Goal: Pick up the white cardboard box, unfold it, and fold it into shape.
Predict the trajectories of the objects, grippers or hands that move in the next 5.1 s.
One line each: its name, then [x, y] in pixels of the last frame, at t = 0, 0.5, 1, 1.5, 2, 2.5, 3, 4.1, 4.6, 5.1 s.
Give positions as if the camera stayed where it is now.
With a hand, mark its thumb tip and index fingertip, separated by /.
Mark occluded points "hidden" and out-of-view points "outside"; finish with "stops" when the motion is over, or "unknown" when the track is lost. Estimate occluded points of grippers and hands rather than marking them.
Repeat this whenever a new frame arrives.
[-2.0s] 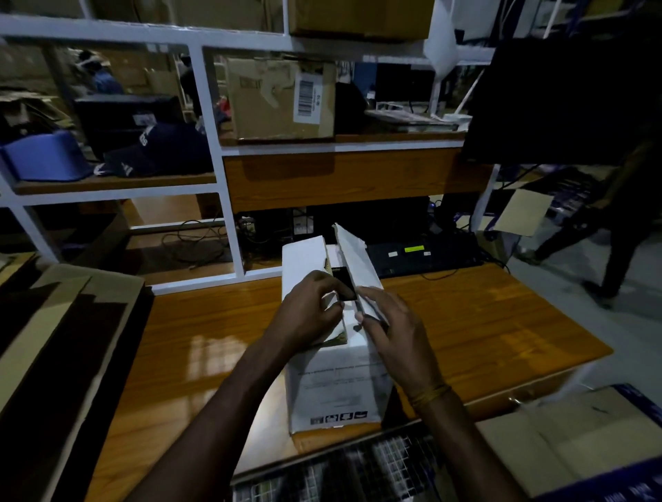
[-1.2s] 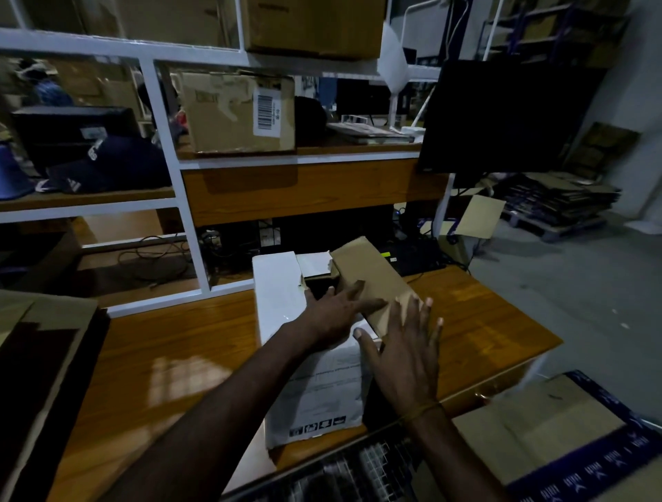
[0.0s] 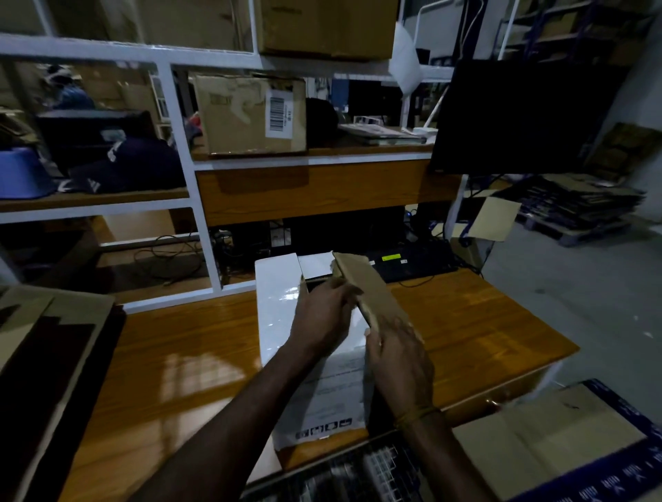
white cardboard box: [318, 350] [314, 346] [314, 343] [310, 345] [311, 345] [311, 343] [321, 343] [314, 347] [325, 341] [331, 341]
left hand: [344, 298]/[357, 290] [316, 305]/[309, 291] [246, 289]/[256, 272] [219, 339]/[221, 321] [260, 331]/[247, 312] [264, 336]/[253, 297] [271, 300]/[271, 314] [314, 389]/[304, 365] [325, 354]/[310, 350] [304, 311]/[297, 264]
right hand: [371, 326]/[374, 317] [318, 338]/[310, 318] [279, 345]/[261, 313] [255, 354]/[242, 329] [259, 362]/[264, 323] [269, 362]/[280, 316] [311, 340]/[307, 291] [341, 375]/[342, 360] [327, 340]/[336, 357] [329, 299]/[325, 268]

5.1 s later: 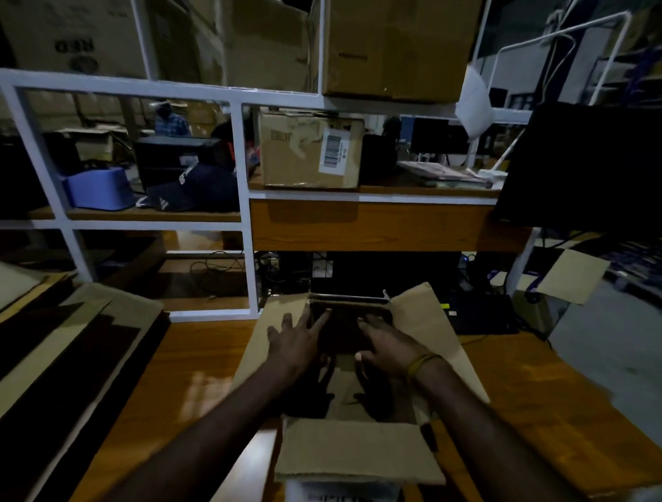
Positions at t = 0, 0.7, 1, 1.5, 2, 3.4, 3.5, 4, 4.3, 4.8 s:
white cardboard box: [352, 398] [371, 366] [371, 373] [369, 377] [376, 378] [371, 392] [371, 388] [362, 370] [352, 373] [264, 419]
left hand: [327, 358]/[328, 306] [326, 304]/[329, 272] [326, 300]/[324, 289] [325, 292]/[322, 290] [344, 317]/[332, 299] [371, 469]/[362, 402] [362, 465]/[356, 398] [358, 449]/[345, 394] [346, 438]/[334, 394] outside/[252, 448]
right hand: [357, 350]/[358, 314] [376, 315]/[372, 279] [368, 291]/[367, 281] [368, 291]/[366, 289] [381, 335]/[386, 305] [399, 476]/[417, 410] [392, 473]/[412, 409] [384, 437]/[396, 387] [366, 443]/[380, 395] outside/[293, 460]

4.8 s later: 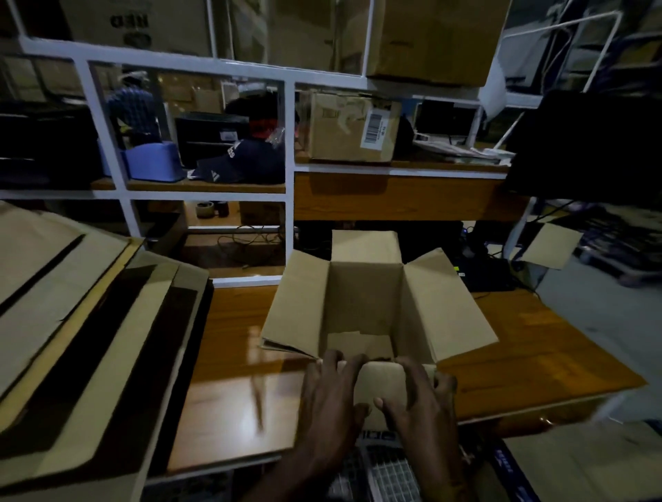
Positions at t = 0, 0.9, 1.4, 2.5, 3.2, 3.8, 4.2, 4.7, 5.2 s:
white cardboard box: [367, 333] [165, 422] hidden hidden hidden outside outside outside outside
left hand: [366, 400]/[366, 350] outside unknown
right hand: [375, 404]/[394, 359] outside unknown

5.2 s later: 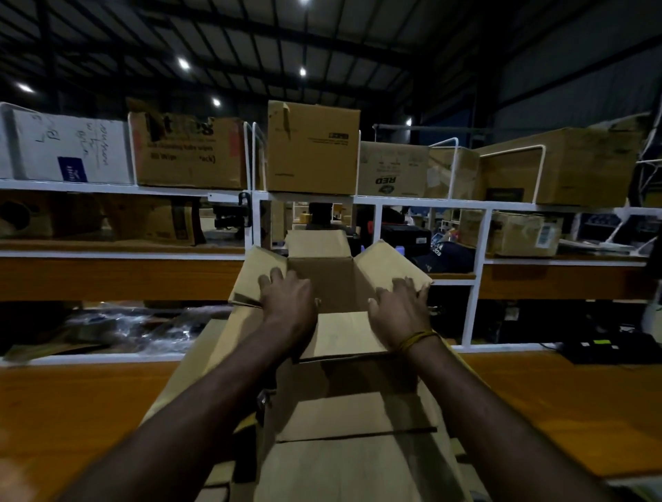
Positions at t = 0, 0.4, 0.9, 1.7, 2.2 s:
white cardboard box: [329, 305] [327, 315] [335, 331] [331, 330] [337, 335]
left hand: [311, 308]/[298, 294] [295, 297]/[292, 282] [304, 321]/[302, 302] [339, 339]/[310, 328] [338, 360]/[333, 349]
right hand: [372, 299]/[378, 291] [369, 295]/[369, 279] [356, 324]/[359, 306] [360, 339]/[369, 334] [375, 361]/[371, 350]

